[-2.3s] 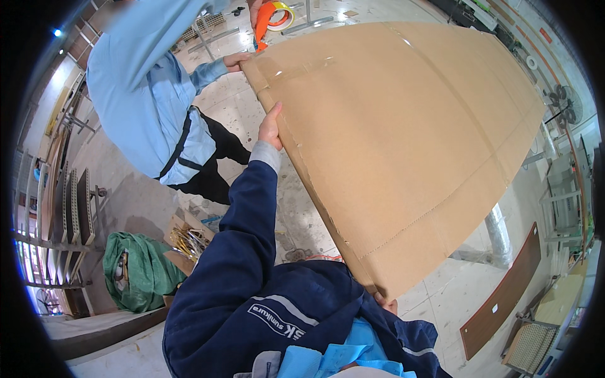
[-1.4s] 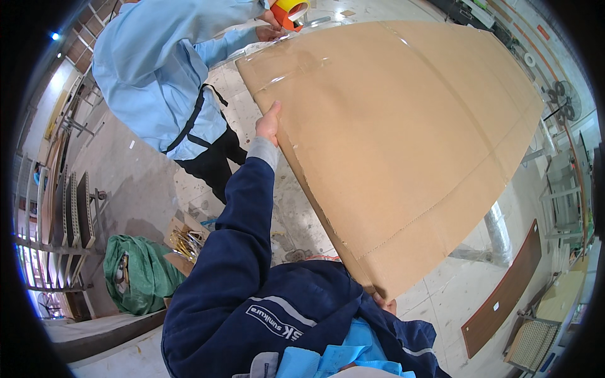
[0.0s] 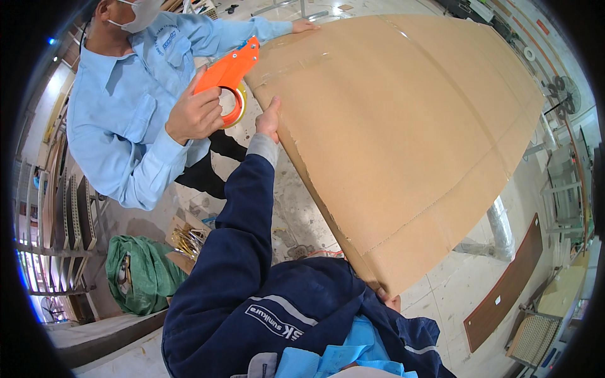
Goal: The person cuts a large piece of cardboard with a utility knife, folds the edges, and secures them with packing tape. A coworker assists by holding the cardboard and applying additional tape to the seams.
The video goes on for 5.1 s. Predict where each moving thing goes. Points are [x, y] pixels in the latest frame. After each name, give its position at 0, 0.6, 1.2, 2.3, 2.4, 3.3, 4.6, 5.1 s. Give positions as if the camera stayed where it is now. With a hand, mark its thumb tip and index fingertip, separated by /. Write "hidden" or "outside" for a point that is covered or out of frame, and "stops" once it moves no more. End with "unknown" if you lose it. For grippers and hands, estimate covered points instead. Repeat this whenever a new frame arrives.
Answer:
large cardboard-wrapped panel: [397, 128] [391, 136] [394, 179] [422, 171] [423, 175] [435, 171] [441, 183] [439, 174]
left hand: [276, 97]/[281, 104] [266, 104]/[283, 112] [305, 167]/[320, 169] [312, 185]/[324, 183] [316, 194]/[335, 190] [329, 204]/[341, 199] [329, 216]/[343, 210] [332, 209]/[343, 204]
right hand: [376, 289]/[377, 285] [378, 288]/[374, 285] [383, 289]/[374, 290] [371, 280]/[363, 281] [371, 282]/[363, 283] [373, 276]/[365, 277] [372, 289]/[365, 287] [374, 280]/[366, 280]

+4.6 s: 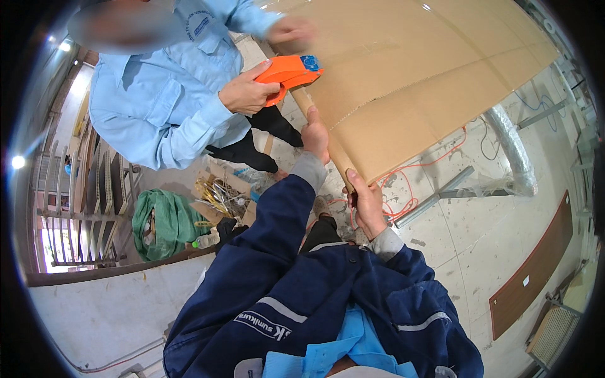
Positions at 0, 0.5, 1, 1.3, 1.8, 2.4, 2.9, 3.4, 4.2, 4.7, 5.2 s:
left hand: [310, 108]/[328, 110] [312, 102]/[328, 106] [311, 100]/[328, 106] [312, 101]/[328, 107] [311, 103]/[322, 104] [312, 102]/[324, 104] [312, 101]/[327, 105] [319, 101]/[335, 100] [322, 112]/[336, 111] [335, 135]/[351, 137] [342, 151]/[351, 166]
right hand: [350, 171]/[348, 178] [353, 162]/[349, 170] stops

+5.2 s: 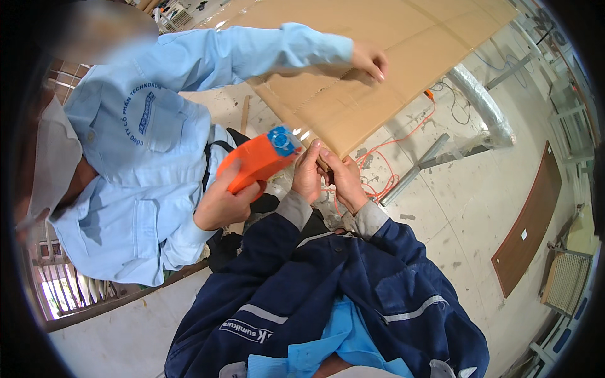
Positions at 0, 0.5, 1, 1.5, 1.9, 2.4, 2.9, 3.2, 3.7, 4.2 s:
large cardboard-wrapped panel: [371, 43] [370, 44] [367, 42] [369, 45] [373, 46] [380, 53] [369, 53] [361, 54] [335, 60] [335, 60]
orange tape dispenser: [260, 161] [260, 161] [260, 161] [260, 161] [260, 161] [260, 161] [260, 161] [260, 161] [189, 139] [91, 99]
left hand: [312, 141]/[324, 154] [310, 156]/[324, 166] [310, 157]/[325, 160] [309, 155]/[324, 158] [312, 151]/[326, 159] [318, 149]/[329, 151] [324, 150]/[327, 166] [329, 151]/[330, 169] [219, 160]/[209, 150] [182, 123]/[188, 108]
right hand: [325, 150]/[321, 158] [323, 158]/[321, 166] [323, 155]/[320, 165] [321, 154]/[319, 162] [325, 151]/[320, 160] [333, 153]/[331, 167] [348, 162]/[341, 159] [304, 161]/[309, 155] [248, 185]/[248, 179] [204, 173]/[233, 110]

